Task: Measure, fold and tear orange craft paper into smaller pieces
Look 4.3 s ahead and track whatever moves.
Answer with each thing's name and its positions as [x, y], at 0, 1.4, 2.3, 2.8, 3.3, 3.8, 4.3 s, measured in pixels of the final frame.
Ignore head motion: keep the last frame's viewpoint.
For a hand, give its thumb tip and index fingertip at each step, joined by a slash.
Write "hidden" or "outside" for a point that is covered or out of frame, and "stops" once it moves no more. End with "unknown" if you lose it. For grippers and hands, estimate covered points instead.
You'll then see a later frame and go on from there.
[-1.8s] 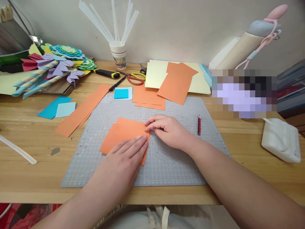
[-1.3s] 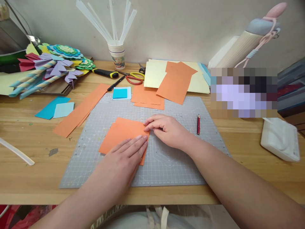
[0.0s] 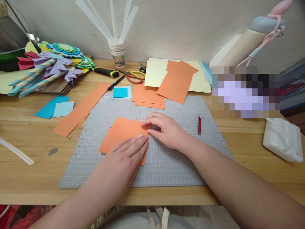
orange paper sheet, creased and torn in half: [124, 135] [126, 140] [126, 142] [125, 139] [130, 140] [127, 143] [134, 116]
left hand: [136, 160]/[150, 144] [128, 178]/[140, 167] [109, 161]/[112, 149] [118, 169]/[121, 146] [120, 164]/[130, 148] [129, 140]/[128, 124] [129, 114]/[132, 113]
right hand: [149, 130]/[143, 129] [146, 132]/[142, 130] [147, 132]/[141, 130] [133, 167]/[128, 152] [157, 129]/[149, 119] [158, 127]/[151, 115] [171, 102]/[158, 108]

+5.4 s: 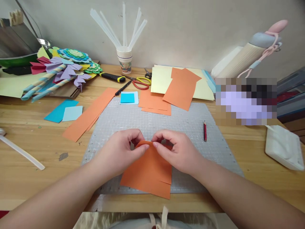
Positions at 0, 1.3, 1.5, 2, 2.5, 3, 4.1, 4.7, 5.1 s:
orange paper sheet, creased and torn in half: [148, 170] [148, 183] [144, 183] [158, 158] [159, 133] [156, 132] [139, 129] [155, 120] [154, 153]
left hand: [148, 146]/[141, 151] [146, 150]/[146, 153] [143, 152]/[143, 155] [130, 143]/[129, 145] [144, 136]/[142, 115] [136, 127]/[130, 110] [123, 115]/[122, 122] [159, 154]/[160, 141] [146, 133]/[144, 134]
right hand: [156, 144]/[154, 147] [152, 150]/[156, 150] [150, 152]/[153, 154] [164, 132]/[168, 135] [172, 116]/[175, 119] [172, 115]/[175, 118] [182, 109]/[170, 113] [174, 130]/[159, 115] [169, 136]/[158, 124]

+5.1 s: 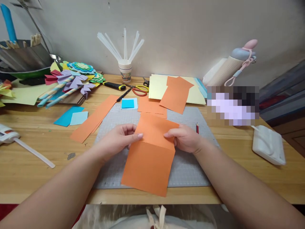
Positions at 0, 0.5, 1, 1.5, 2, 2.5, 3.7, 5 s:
orange paper sheet, creased and torn in half: [152, 150] [156, 123] [159, 160] [147, 161] [148, 173] [148, 153] stops
left hand: [144, 133]/[142, 135] [147, 138]/[148, 123] [144, 165]/[154, 164] [120, 184]/[139, 172] [122, 184]/[137, 176] [127, 172]/[132, 164] [129, 176]/[138, 166] [137, 157]/[134, 145]
right hand: [164, 136]/[155, 125] [164, 129]/[161, 122] [184, 159]/[185, 143] [174, 209]/[169, 170] [170, 184]/[158, 173] [164, 163]/[171, 172] [171, 186]/[164, 174] [177, 180]/[175, 179]

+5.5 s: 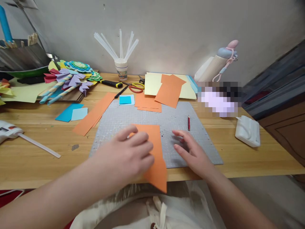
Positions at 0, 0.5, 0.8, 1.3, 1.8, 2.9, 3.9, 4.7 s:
orange paper sheet, creased and torn in half: [153, 155] [155, 151] [147, 136] [150, 138] [151, 139] [149, 138] [132, 141] [132, 141]
left hand: [140, 156]/[141, 166] [128, 168]/[144, 178] [118, 131]/[130, 132] [135, 132]/[141, 124] [135, 132]/[141, 123] [134, 138]/[136, 126] [134, 132]/[128, 123] [133, 131]/[127, 128]
right hand: [176, 146]/[173, 133] [157, 123]/[150, 108] [164, 122]/[163, 114] [166, 120]/[165, 116] [168, 122]/[165, 118] [172, 138]/[172, 133] [161, 114]/[157, 108] [169, 104]/[169, 99]

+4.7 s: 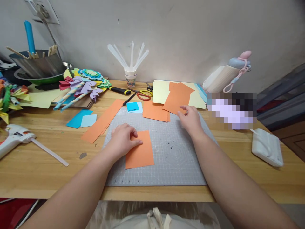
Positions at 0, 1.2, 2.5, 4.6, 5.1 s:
orange paper sheet, creased and torn in half: [141, 151] [155, 142] [156, 113] stops
orange rectangular paper sheet: [178, 99] [178, 99] [178, 99] [163, 126] [196, 137]
left hand: [141, 140]/[136, 137] [147, 128]/[143, 133] [141, 122]/[141, 130] [145, 132]/[152, 125] [134, 121]/[127, 102]
right hand: [179, 113]/[179, 108] [156, 129]/[155, 131] unknown

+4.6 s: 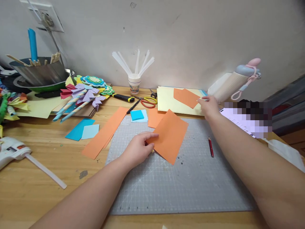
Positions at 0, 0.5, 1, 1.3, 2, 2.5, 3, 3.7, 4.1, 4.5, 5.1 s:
orange rectangular paper sheet: [169, 136] [210, 152] [160, 173] [158, 160] [158, 164] [158, 162] [161, 162] stops
left hand: [154, 145]/[160, 137] [142, 133]/[134, 113] [136, 168]/[142, 153] [145, 224]/[157, 212] [154, 221]/[154, 195] [161, 216]/[152, 186] [160, 214]/[153, 185] [158, 215]/[146, 183] stops
right hand: [194, 99]/[195, 99] [220, 158]/[211, 150] [192, 202]/[177, 198] [165, 158]/[171, 162] [163, 165]/[166, 169] [160, 158]/[160, 158] [161, 156]/[155, 154] stops

